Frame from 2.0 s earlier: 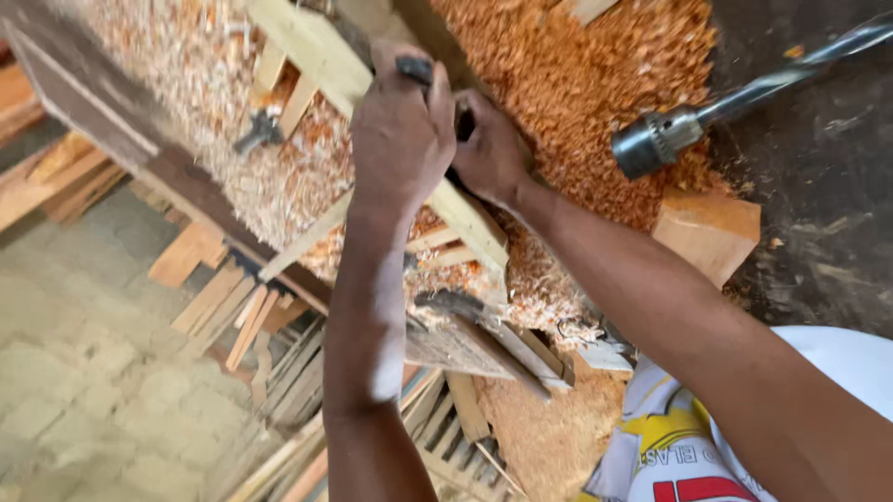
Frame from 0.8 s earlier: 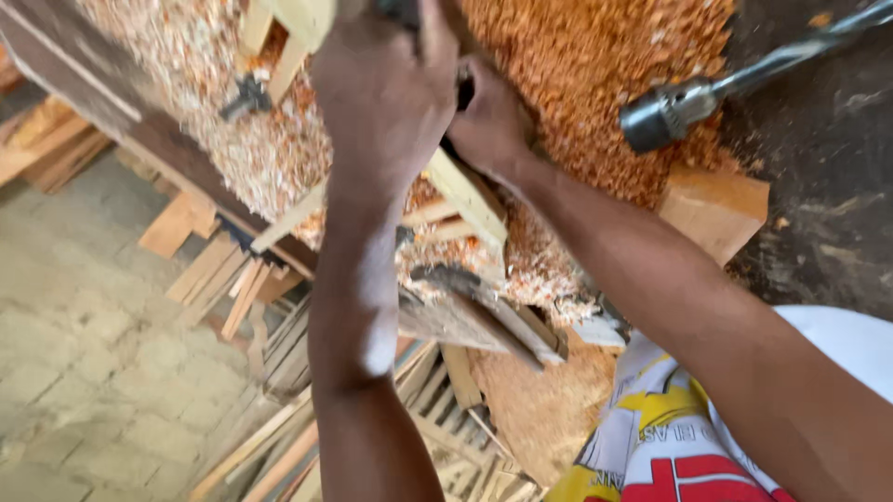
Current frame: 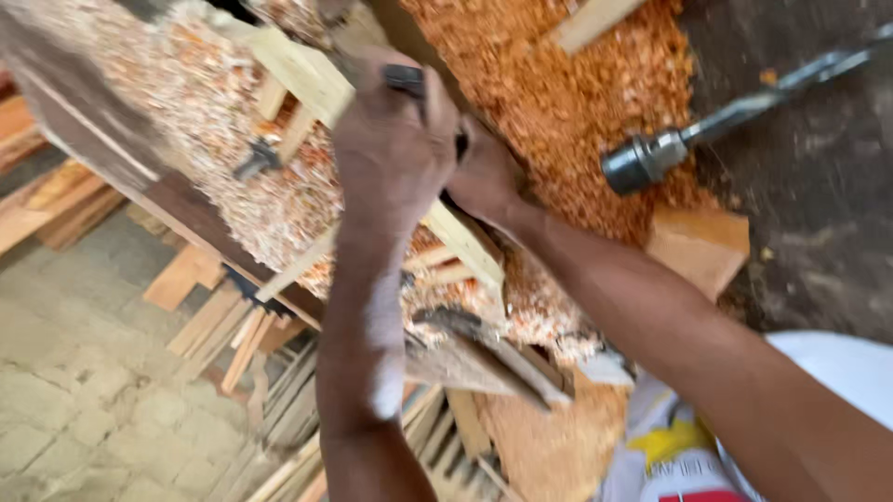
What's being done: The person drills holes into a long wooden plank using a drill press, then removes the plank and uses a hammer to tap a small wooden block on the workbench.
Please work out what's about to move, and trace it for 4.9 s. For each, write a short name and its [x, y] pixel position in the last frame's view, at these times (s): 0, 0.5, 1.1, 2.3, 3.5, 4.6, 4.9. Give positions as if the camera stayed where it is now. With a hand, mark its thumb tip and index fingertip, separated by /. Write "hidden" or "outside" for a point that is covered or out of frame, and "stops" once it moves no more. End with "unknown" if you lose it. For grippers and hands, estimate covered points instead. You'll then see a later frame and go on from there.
black adjustable wrench: [406, 81] [416, 85] [393, 85] [401, 123] [377, 129] [401, 130] [391, 126]
left hand: [425, 78]/[406, 74] [430, 93]/[403, 71] [414, 88]/[388, 80] [424, 108]/[412, 109] [402, 106]/[396, 111] [423, 105]/[413, 107] [417, 106]/[407, 112]
right hand: [412, 151]/[457, 104] [415, 149]/[433, 136] [419, 166]/[429, 130] [414, 143]/[433, 135] [411, 157]/[441, 146] stops

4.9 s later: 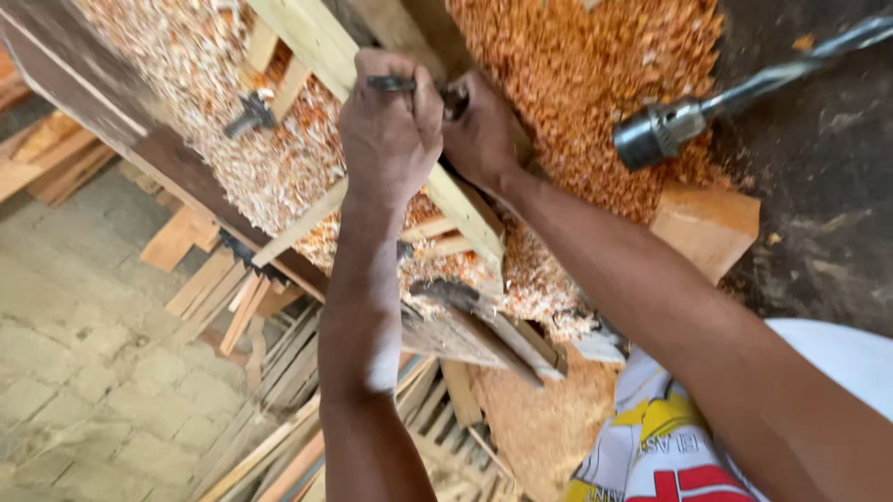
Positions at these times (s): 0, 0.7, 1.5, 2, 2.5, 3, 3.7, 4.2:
black adjustable wrench: [396, 84] [365, 99] [373, 130] [412, 104] [390, 129] [362, 123] [375, 122] [376, 100]
left hand: [425, 63]/[414, 69] [381, 75]/[372, 78] [413, 106]/[406, 103] [437, 81]/[427, 86] [423, 103]/[422, 104] [401, 90]/[391, 88] [408, 89]/[406, 94] [412, 77]/[407, 87]
right hand: [417, 111]/[445, 102] [421, 131]/[439, 95] [417, 124]/[447, 105] [419, 114]/[444, 101] [417, 117]/[446, 106] [413, 117]/[449, 109] [423, 122]/[447, 105] [415, 118]/[442, 103]

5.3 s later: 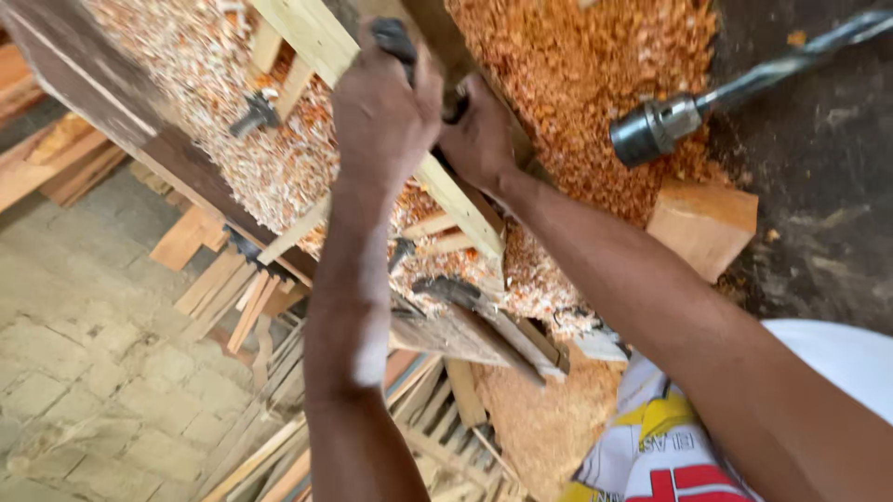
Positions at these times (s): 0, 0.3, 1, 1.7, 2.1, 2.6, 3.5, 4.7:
black adjustable wrench: [400, 49] [397, 68] [411, 41] [413, 27] [397, 13] [386, 82] [404, 46] [400, 91]
left hand: [416, 68]/[386, 48] [415, 63]/[400, 60] [423, 33]/[409, 20] [433, 42]/[402, 44] [419, 28]/[384, 12] [427, 58]/[417, 64] [427, 43]/[411, 39] [418, 76]/[407, 81]
right hand: [418, 111]/[440, 95] [414, 104]/[439, 89] [421, 114]/[456, 89] [416, 112]/[439, 92] [424, 121]/[446, 105] [414, 98]/[448, 96] [434, 119]/[444, 71] [419, 136]/[427, 79]

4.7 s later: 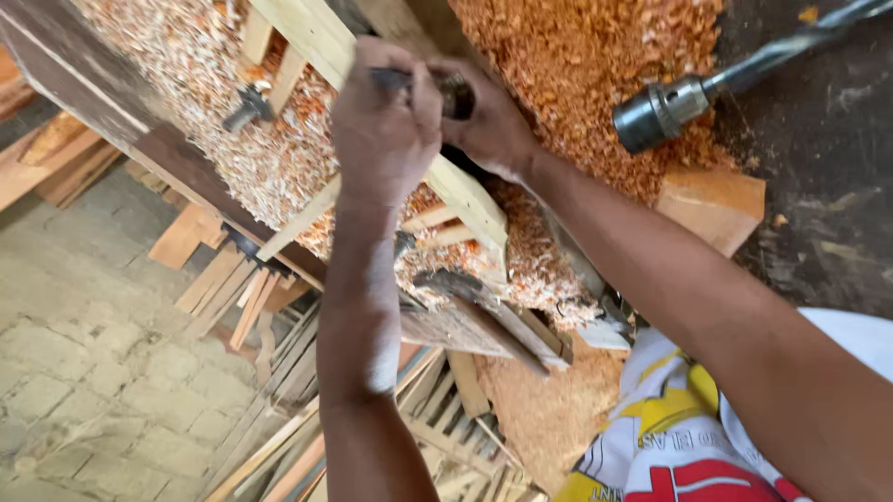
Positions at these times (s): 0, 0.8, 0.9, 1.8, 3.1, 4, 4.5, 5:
black adjustable wrench: [398, 79] [360, 100] [372, 101] [408, 103] [395, 35] [410, 28] [396, 41] [419, 32]
left hand: [416, 63]/[405, 69] [379, 79]/[373, 77] [397, 79]/[387, 73] [428, 72]/[423, 85] [421, 44]/[379, 23] [422, 51]/[395, 29] [422, 46]/[382, 11] [425, 49]/[414, 65]
right hand: [418, 126]/[425, 67] [417, 117]/[436, 76] [418, 118]/[439, 79] [440, 89]/[450, 92] [411, 100]/[444, 90] [415, 88]/[430, 81] [415, 107]/[428, 56] [427, 114]/[454, 79]

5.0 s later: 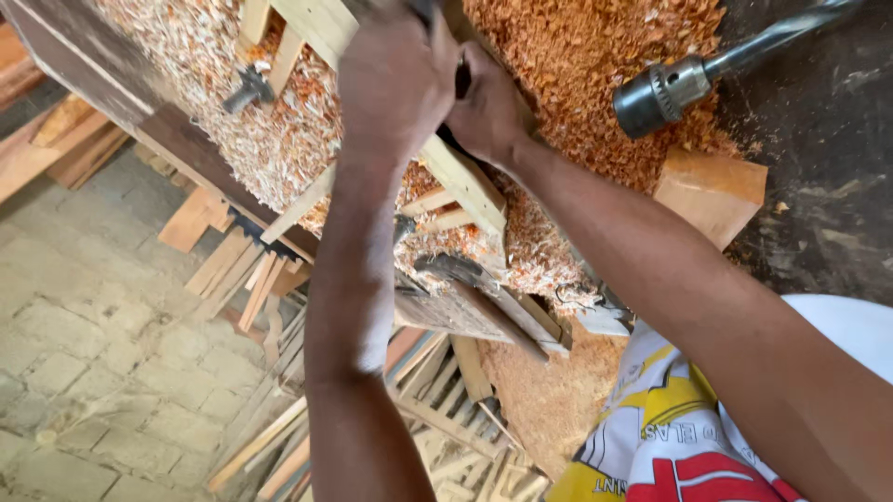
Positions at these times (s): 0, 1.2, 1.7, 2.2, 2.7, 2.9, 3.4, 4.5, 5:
black adjustable wrench: [423, 11] [375, 317] [459, 278] [454, 271] [446, 288] [444, 293] [442, 295] [437, 277] [437, 295]
drill chuck with bit: [710, 68] [710, 68] outside [886, 219] outside outside outside hidden hidden
small wooden block: [710, 195] [710, 195] [710, 195] [710, 195] [710, 195] [710, 195] [710, 195] [710, 195] [750, 179]
left hand: [428, 28]/[417, 45] [405, 280]/[386, 275] [476, 249]/[470, 256] [476, 238]/[471, 248] [471, 252]/[473, 258] [473, 258]/[475, 263] [474, 262]/[475, 265] [473, 240]/[470, 248] [479, 260]/[467, 267]
right hand: [431, 96]/[459, 60] [810, 122]/outside outside outside outside outside outside [807, 27]/outside [829, 139]/[855, 50]

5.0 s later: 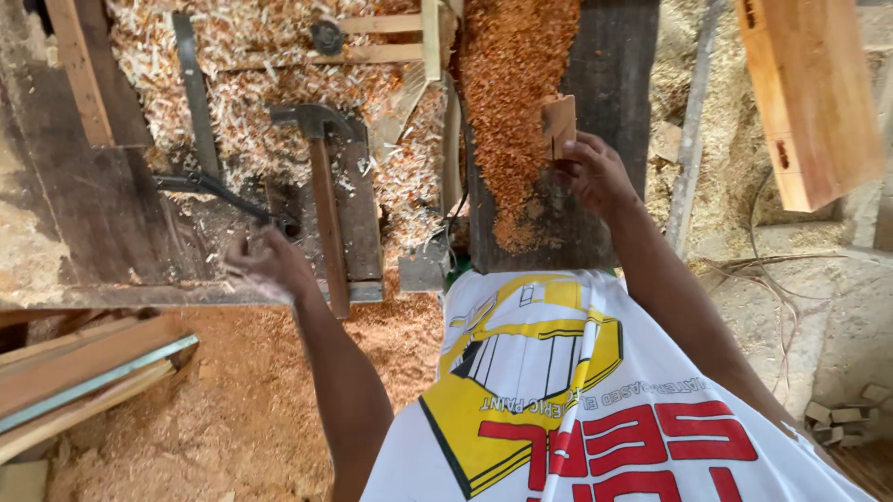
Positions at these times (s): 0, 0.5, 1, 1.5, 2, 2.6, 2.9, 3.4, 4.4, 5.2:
drill chuck with bit: hidden hidden [460, 7] [460, 7] [460, 7] [460, 7] [460, 7] [460, 7] [460, 7] [508, 18]
small wooden block: [560, 125] [579, 128] [531, 59] outside [485, 13] outside outside outside [440, 178] [403, 184]
claw hammer with wooden handle: [324, 198] [321, 187] [313, 187] [361, 99] outside outside hidden hidden [376, 141] [323, 134]
left hand: [265, 233]/[239, 241] [341, 224]/[304, 225] [310, 243]/[285, 239] [344, 196]/[325, 202] outside outside outside outside [430, 211]/[406, 219] [398, 218]/[378, 225]
right hand: [569, 144]/[566, 130] [592, 144]/[574, 119] [531, 95]/[535, 78] [473, 19]/[483, 24] outside/[452, 3] [423, 8]/[439, 8] [419, 7]/[434, 7] outside [463, 221]/[444, 202] [467, 54]/[475, 36]

